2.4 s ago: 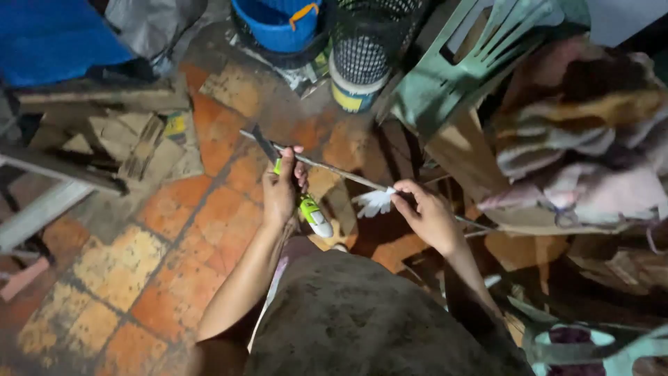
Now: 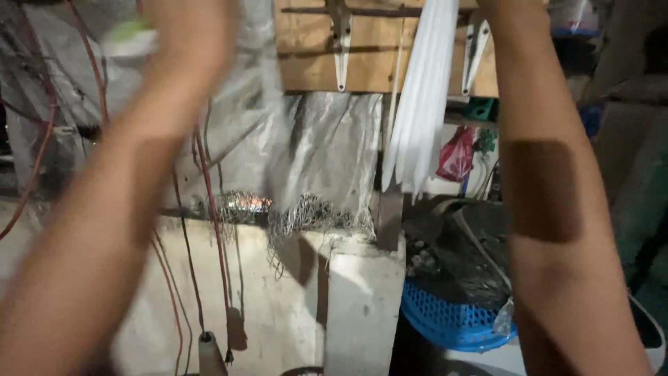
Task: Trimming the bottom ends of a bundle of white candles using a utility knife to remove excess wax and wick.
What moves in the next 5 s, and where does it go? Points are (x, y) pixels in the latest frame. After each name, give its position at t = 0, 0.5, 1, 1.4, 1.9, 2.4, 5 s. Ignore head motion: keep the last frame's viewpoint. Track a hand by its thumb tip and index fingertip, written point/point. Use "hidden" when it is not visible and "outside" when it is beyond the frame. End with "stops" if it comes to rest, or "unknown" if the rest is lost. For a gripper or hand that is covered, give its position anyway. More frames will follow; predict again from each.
green and white utility knife: hidden hidden hidden (330, 33) (325, 55) (405, 50) (373, 73)
bundle of white candles: hidden (393, 95) (401, 115) (397, 96) (393, 116) (402, 121) (392, 130)
thin wooden rod: hidden (339, 8) (408, 15) (429, 15) hidden hidden hidden

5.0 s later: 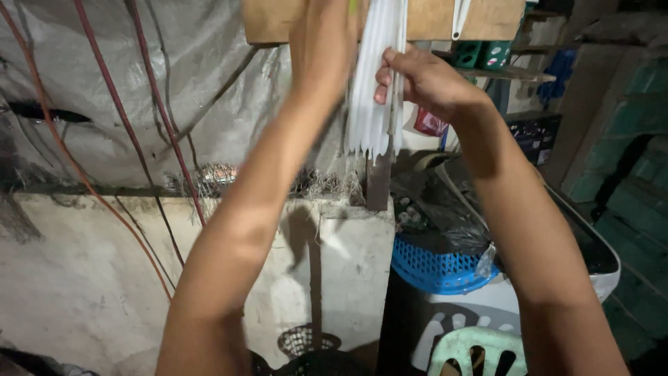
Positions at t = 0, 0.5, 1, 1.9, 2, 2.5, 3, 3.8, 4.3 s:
green and white utility knife: (353, 6) (350, 145) (311, 157) (310, 148) (310, 147) (314, 148) (322, 145) (319, 153) (331, 120)
left hand: (356, 25)/outside (372, 148)/(375, 150) (347, 157)/(340, 162) (339, 149)/(335, 156) (339, 149)/(335, 154) (344, 147)/(339, 154) (352, 155)/(344, 155) (335, 162)/(322, 170) (347, 128)/(338, 135)
right hand: (387, 52)/(388, 82) (382, 86)/(381, 104) (382, 91)/(380, 101) (387, 89)/(378, 103) (382, 92)/(366, 114) (395, 140)/(376, 159) (398, 146)/(386, 167) (352, 304)/(352, 309) (346, 296)/(343, 293)

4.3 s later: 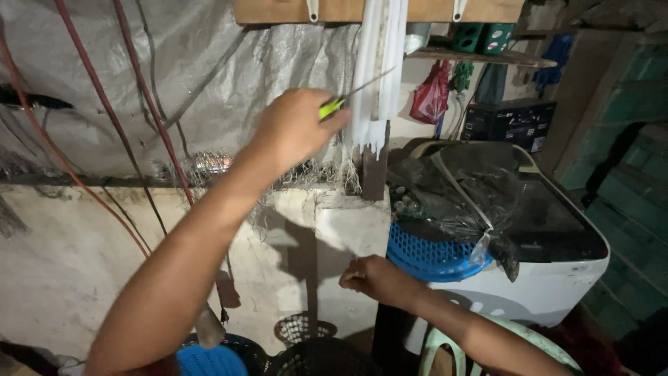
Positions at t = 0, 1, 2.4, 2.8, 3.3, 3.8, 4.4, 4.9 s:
green and white utility knife: (329, 108) (351, 65) (305, 141) (304, 139) (314, 140) (326, 143) (360, 82) (375, 60)
left hand: (345, 116)/(336, 124) (383, 83)/(363, 54) (350, 139)/(332, 145) (333, 130)/(329, 141) (348, 126)/(342, 142) (355, 146)/(347, 117) (381, 92)/(365, 99) (380, 68)/(370, 66)
right hand: (344, 287)/(341, 284) (405, 69)/(359, 81) (382, 63)/(379, 86) (384, 79)/(365, 107) (384, 132)/(367, 151) (338, 287)/(335, 298) (356, 232)/(366, 198) (369, 130)/(364, 133)

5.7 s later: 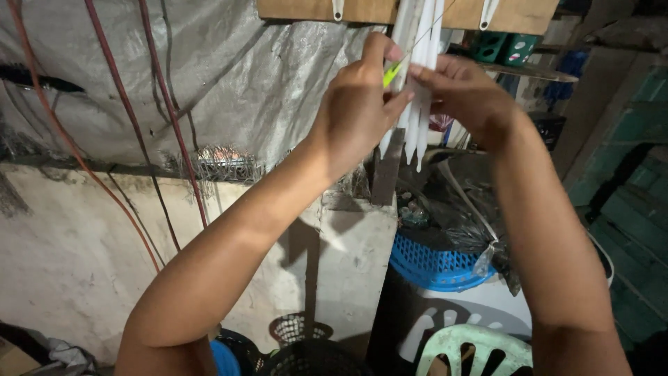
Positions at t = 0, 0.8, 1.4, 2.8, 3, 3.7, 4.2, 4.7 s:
green and white utility knife: (390, 75) (381, 108) (336, 140) (360, 141) (330, 142) (339, 121) (415, 48) (411, 46)
left hand: (412, 93)/(396, 60) (376, 128)/(382, 110) (370, 141)/(370, 115) (390, 143)/(377, 152) (369, 149)/(358, 158) (352, 130)/(347, 129) (409, 61)/(398, 47) (414, 64)/(402, 52)
right hand: (413, 69)/(412, 93) (430, 32)/(407, 55) (424, 70)/(413, 94) (418, 151)/(398, 175) (399, 245)/(388, 260) (394, 192)/(402, 171) (377, 150)/(399, 131) (379, 130)/(388, 137)

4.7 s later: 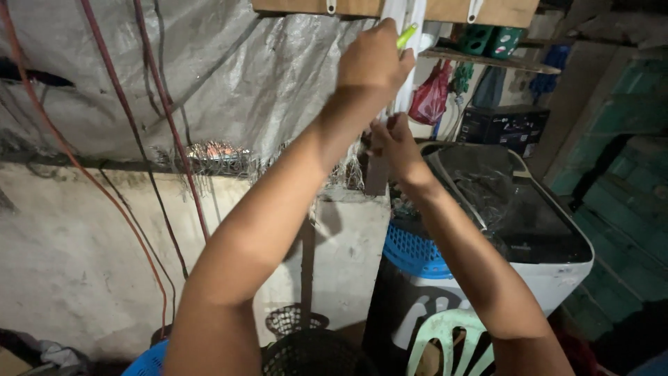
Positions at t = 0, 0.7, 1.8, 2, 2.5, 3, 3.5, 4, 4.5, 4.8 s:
green and white utility knife: (404, 38) (367, 38) (327, 129) (323, 127) (324, 129) (346, 126) (325, 127) (330, 120) (338, 128) (332, 131)
left hand: (407, 55)/(396, 44) (388, 66)/(369, 29) (347, 129)/(355, 111) (345, 127)/(353, 99) (344, 129)/(340, 129) (368, 131)/(361, 136) (352, 125)/(341, 132) (339, 126)/(331, 134) (351, 135)/(344, 135) (353, 130)/(343, 134)
right hand: (375, 119)/(383, 126) (394, 94)/(380, 93) (396, 60)/(385, 77) (394, 59)/(383, 78) (396, 123)/(401, 149) (395, 132)/(381, 147) (370, 232)/(357, 225) (382, 170)/(375, 163) (389, 121)/(386, 127) (389, 127)/(387, 131)

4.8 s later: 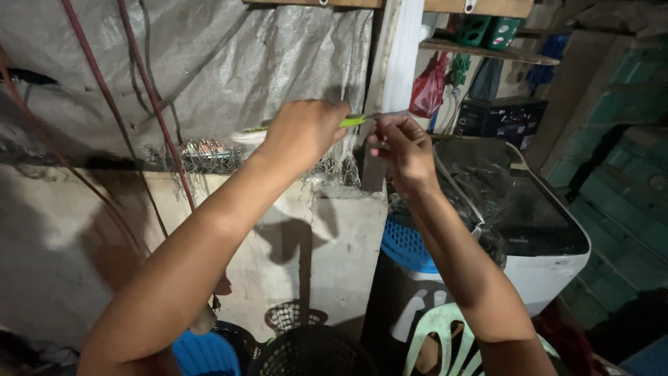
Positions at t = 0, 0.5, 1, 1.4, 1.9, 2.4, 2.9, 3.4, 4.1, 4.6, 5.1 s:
green and white utility knife: (324, 126) (339, 121) (298, 142) (287, 160) (289, 163) (317, 170) (331, 152) (365, 45) (351, 120) (328, 126) (349, 126)
left hand: (346, 125)/(336, 129) (353, 126)/(345, 132) (314, 150)/(310, 148) (303, 168)/(289, 168) (298, 173)/(288, 169) (329, 181)/(319, 178) (360, 152)/(344, 150) (391, 68)/(367, 59) (378, 115)/(364, 124) (350, 134)/(339, 144) (368, 139)/(359, 138)
right hand: (383, 121)/(381, 125) (389, 123)/(385, 124) (336, 255)/(333, 256) (333, 333)/(338, 329) (393, 160)/(382, 143) (386, 74)/(394, 83) (403, 91)/(398, 96) (385, 131)/(384, 126) (396, 128)/(394, 132) (399, 127)/(398, 128) (365, 165)/(363, 168)

